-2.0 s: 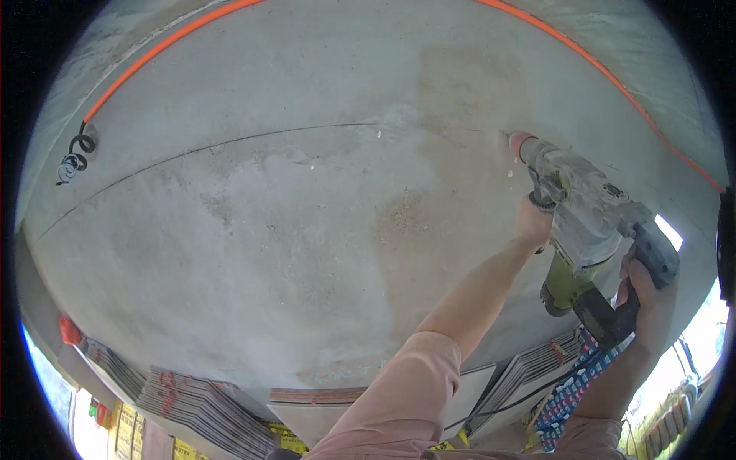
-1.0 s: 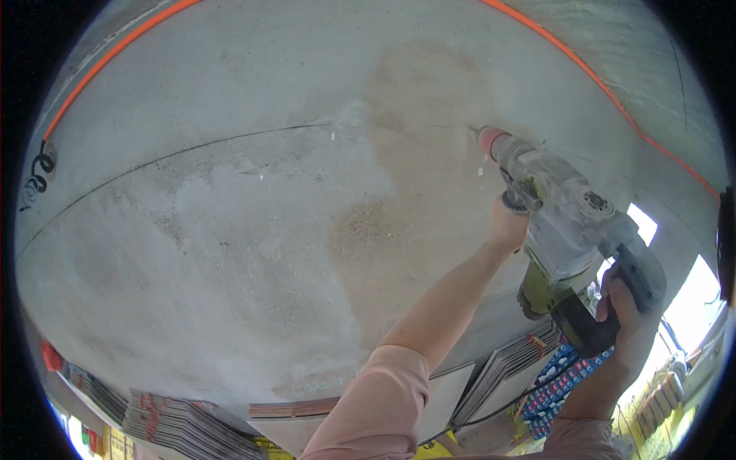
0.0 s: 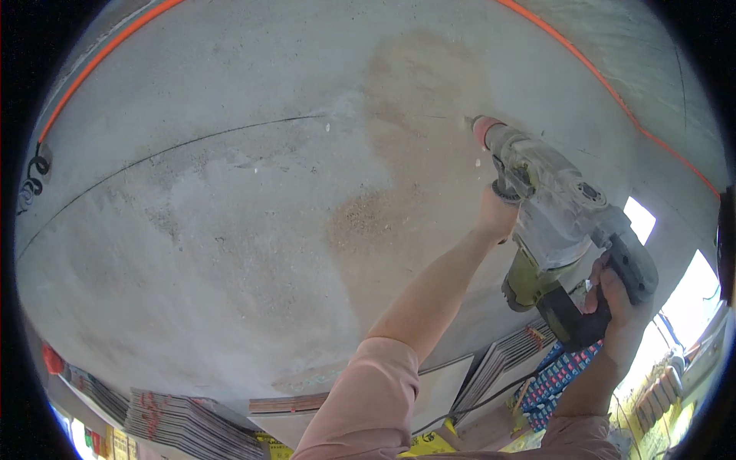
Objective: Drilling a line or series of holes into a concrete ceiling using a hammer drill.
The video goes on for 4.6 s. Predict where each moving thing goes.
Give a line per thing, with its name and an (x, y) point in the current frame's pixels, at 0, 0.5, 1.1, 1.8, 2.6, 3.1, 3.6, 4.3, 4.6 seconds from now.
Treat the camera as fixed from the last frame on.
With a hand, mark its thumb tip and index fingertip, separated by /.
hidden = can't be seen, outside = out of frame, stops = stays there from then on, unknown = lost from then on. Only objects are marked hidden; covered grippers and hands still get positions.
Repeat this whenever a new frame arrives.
green and grey corded hammer drill: (557, 219) (555, 220) (554, 214) (557, 209) (558, 205) (562, 201) (564, 198) stops
left hand: (521, 188)/(521, 195) (521, 188)/(522, 190) (523, 186)/(523, 188) (522, 181)/(520, 185) (525, 181)/(524, 181) (530, 180)/(528, 177) (530, 176)/(531, 170) (526, 172)/(529, 165) (523, 172)/(525, 167)
right hand: (607, 269)/(608, 247) (602, 276)/(605, 250) (603, 268)/(608, 240) (608, 258)/(612, 229) (610, 252)/(611, 225) (617, 241)/(615, 216) (616, 245)/(615, 230) (614, 240)/(612, 229) (611, 237)/(606, 219)

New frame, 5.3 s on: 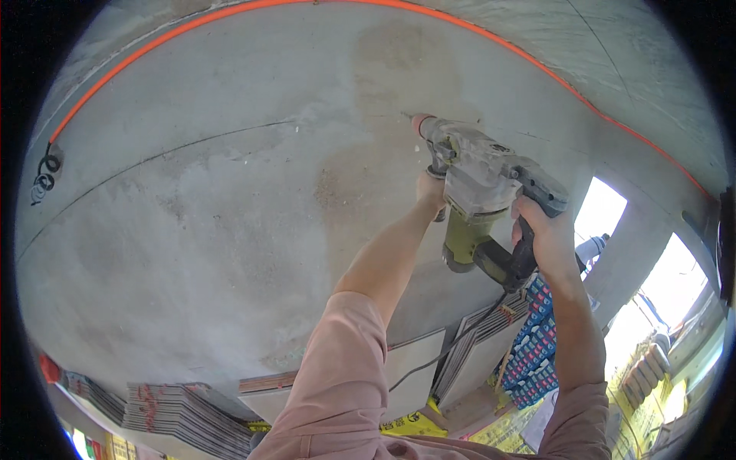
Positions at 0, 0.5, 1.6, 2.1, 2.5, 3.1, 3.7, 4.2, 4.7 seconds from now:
green and grey corded hammer drill: (483, 184) (446, 234) (361, 230) (362, 222) (351, 211) (346, 202) (355, 197) (352, 191) (357, 181)
left hand: (454, 173)/(446, 175) (404, 199)/(410, 201) (319, 188)/(333, 190) (347, 189)/(341, 191) (346, 187)/(342, 189) (335, 173)/(347, 175) (338, 171)/(352, 168) (336, 165)/(354, 159) (353, 161)/(360, 150)
right hand: (519, 199)/(518, 203) (483, 284)/(480, 279) (372, 283)/(372, 286) (347, 266)/(349, 265) (317, 257)/(329, 249) (298, 241)/(309, 256) (321, 219)/(339, 240) (315, 217)/(335, 241) (330, 200)/(345, 221)

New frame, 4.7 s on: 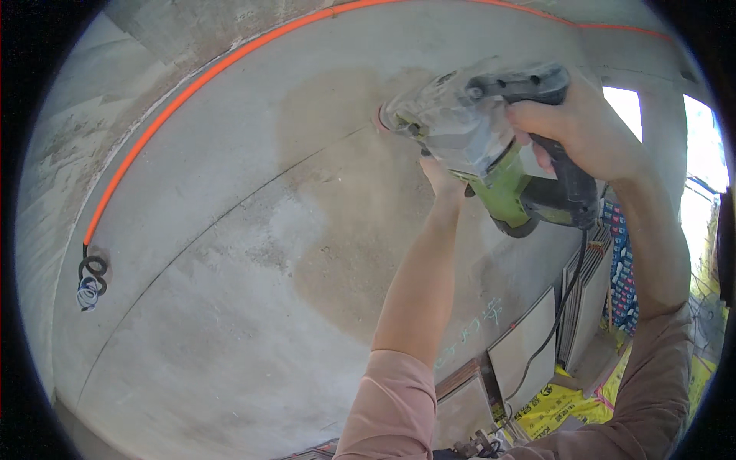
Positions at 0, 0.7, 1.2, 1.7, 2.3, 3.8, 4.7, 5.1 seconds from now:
green and grey corded hammer drill: (476, 136) (474, 141) (475, 140) (474, 150) (476, 153) (469, 159) (464, 160) (463, 156)
left hand: (441, 138)/(441, 128) (437, 140)/(441, 126) (427, 143)/(437, 129) (423, 147)/(435, 134) (451, 153)/(442, 141) (433, 152)/(433, 142) (446, 162)/(433, 147) (433, 154)/(428, 143)
right hand: (519, 114)/(529, 133) (512, 150)/(524, 149) (513, 121)/(525, 137) (501, 122)/(516, 140) (516, 129)/(524, 153) (512, 146)/(518, 156) (499, 136)/(504, 153) (501, 145)/(509, 153)

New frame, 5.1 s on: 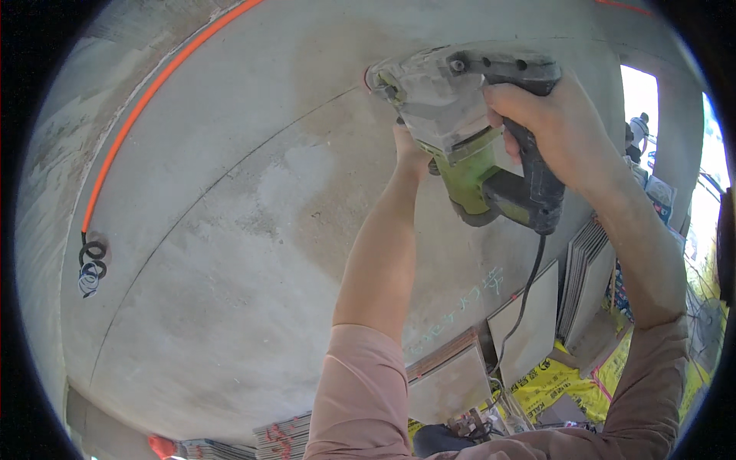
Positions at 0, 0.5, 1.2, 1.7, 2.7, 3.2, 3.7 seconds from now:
green and grey corded hammer drill: (460, 121) (460, 114) (461, 110) (467, 114) (462, 112) (481, 115) (502, 297)
left hand: (430, 116)/(427, 104) (440, 120)/(433, 107) (435, 118)/(427, 102) (438, 115)/(436, 105) (416, 105)/(426, 100) (433, 112)/(437, 115) (466, 269)/(472, 260)
right hand: (498, 111)/(508, 121) (488, 81)/(495, 102) (485, 77)/(501, 106) (497, 73)/(504, 101) (492, 80)/(502, 107) (540, 86)/(546, 112) (560, 349)/(564, 314)

